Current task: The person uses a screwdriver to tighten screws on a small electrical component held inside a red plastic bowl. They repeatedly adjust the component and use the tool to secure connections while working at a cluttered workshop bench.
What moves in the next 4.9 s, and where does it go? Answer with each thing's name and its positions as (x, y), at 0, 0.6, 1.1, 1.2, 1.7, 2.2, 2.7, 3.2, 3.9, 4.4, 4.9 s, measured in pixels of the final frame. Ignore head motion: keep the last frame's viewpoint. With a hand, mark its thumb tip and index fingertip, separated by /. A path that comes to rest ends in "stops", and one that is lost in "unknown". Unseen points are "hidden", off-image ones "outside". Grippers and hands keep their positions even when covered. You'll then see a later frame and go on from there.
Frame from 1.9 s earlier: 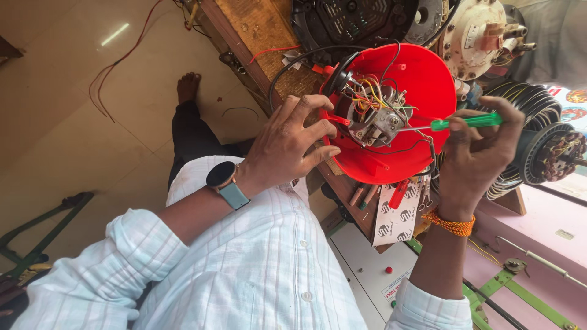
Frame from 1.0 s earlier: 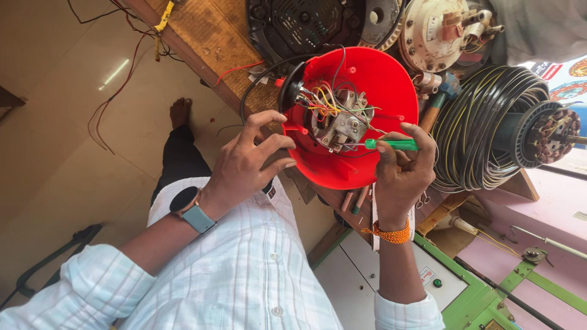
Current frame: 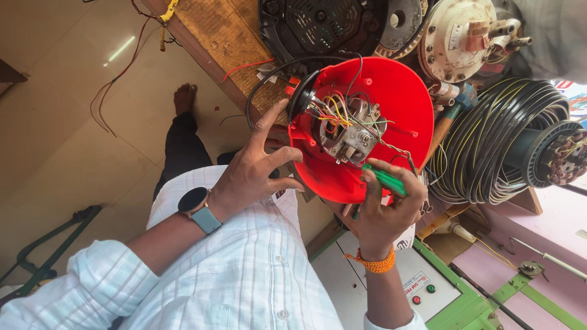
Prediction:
green-handled screwdriver: (374, 173) (375, 187) (378, 181) (383, 181) (363, 188) (363, 186) (373, 181) (372, 181) (373, 166) (368, 164) (358, 159)
red plastic bowl-shaped housing with motor: (361, 130) (358, 135) (350, 132) (347, 133) (351, 129) (360, 127) (359, 128) (355, 131) (356, 122) (362, 117) (365, 112)
left hand: (303, 189)/(297, 160) (302, 185)/(296, 161) (304, 182)/(297, 157) (303, 183)/(298, 155) (303, 174)/(293, 153) (309, 173)/(301, 150) (310, 174)/(302, 151) (318, 188)/(311, 151) (340, 143)/(376, 127) (350, 128)/(382, 115) (353, 129)/(383, 111)
right hand: (369, 170)/(397, 171) (376, 187)/(398, 202) (374, 178)/(392, 190) (378, 175)/(399, 187) (362, 184)/(378, 204) (362, 178)/(374, 199) (375, 174)/(385, 187) (366, 182)/(371, 170) (385, 161)/(368, 164) (368, 168)/(367, 162) (358, 161)/(357, 152)

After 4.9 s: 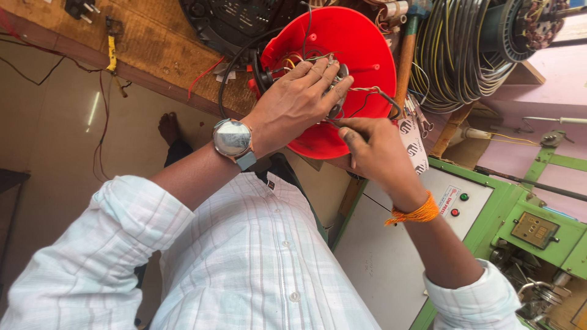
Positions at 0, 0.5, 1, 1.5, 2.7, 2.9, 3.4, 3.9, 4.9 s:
green-handled screwdriver: (343, 129) (328, 133) (364, 154) (347, 162) (324, 140) (320, 139) (319, 134) (325, 127) (324, 131)
red plastic bowl-shaped housing with motor: (328, 82) (327, 85) (330, 87) (328, 89) (319, 74) (319, 76) (322, 77) stops
left hand: (325, 104)/(345, 74) (326, 102)/(345, 74) (325, 105)/(350, 77) (323, 104)/(348, 77) (320, 103)/(324, 94) (319, 101)/(323, 93) (323, 99)/(325, 93) (324, 100)/(326, 89) (328, 99)/(331, 89)
right hand: (343, 132)/(339, 123) (325, 154)/(329, 136) (368, 158)/(366, 142) (344, 165)/(347, 146) (320, 141)/(329, 131) (317, 141)/(326, 129) (313, 138)/(325, 125) (317, 138)/(329, 125) (318, 135)/(331, 124)

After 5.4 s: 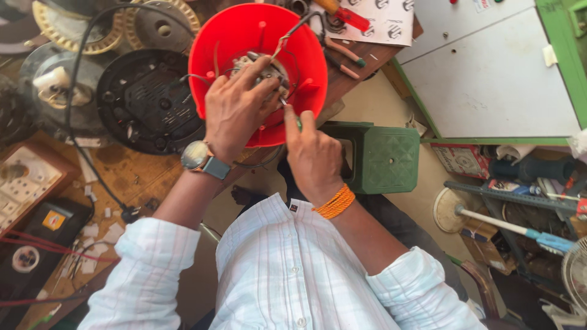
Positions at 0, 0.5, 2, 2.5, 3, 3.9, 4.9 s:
green-handled screwdriver: (295, 116) (285, 106) outside outside (182, 1) outside hidden
red plastic bowl-shaped housing with motor: (258, 74) (255, 78) (203, 77) (203, 80) (221, 66) (229, 53) (224, 70)
left hand: (277, 95)/(274, 83) (270, 102)/(269, 90) (229, 171)/(213, 164) (255, 126)/(225, 121) (264, 113)/(241, 100) (264, 101)/(244, 87) (230, 106)/(218, 96)
right hand: (298, 130)/(291, 105) (290, 111)/(288, 104) outside (181, 17)/(147, 10) (214, 8)/outside outside outside

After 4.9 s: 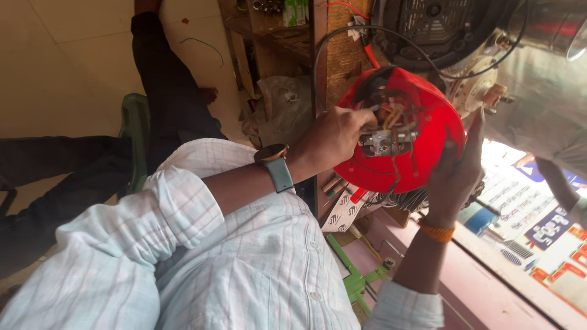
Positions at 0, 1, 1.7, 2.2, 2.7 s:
green-handled screwdriver: hidden (451, 94) (394, 189) (379, 155) (379, 145)
red plastic bowl-shaped housing with motor: (396, 130) (401, 111) (409, 106) (408, 103) (402, 100)
left hand: (362, 127)/(376, 121) (385, 128)/(394, 126) (391, 115)/(392, 111) (392, 110)/(397, 106) (387, 112)/(395, 104)
right hand: (451, 139)/(480, 117) (443, 89)/(455, 65) (397, 194)/(403, 179) (373, 152)/(391, 151) (375, 140)/(387, 141)

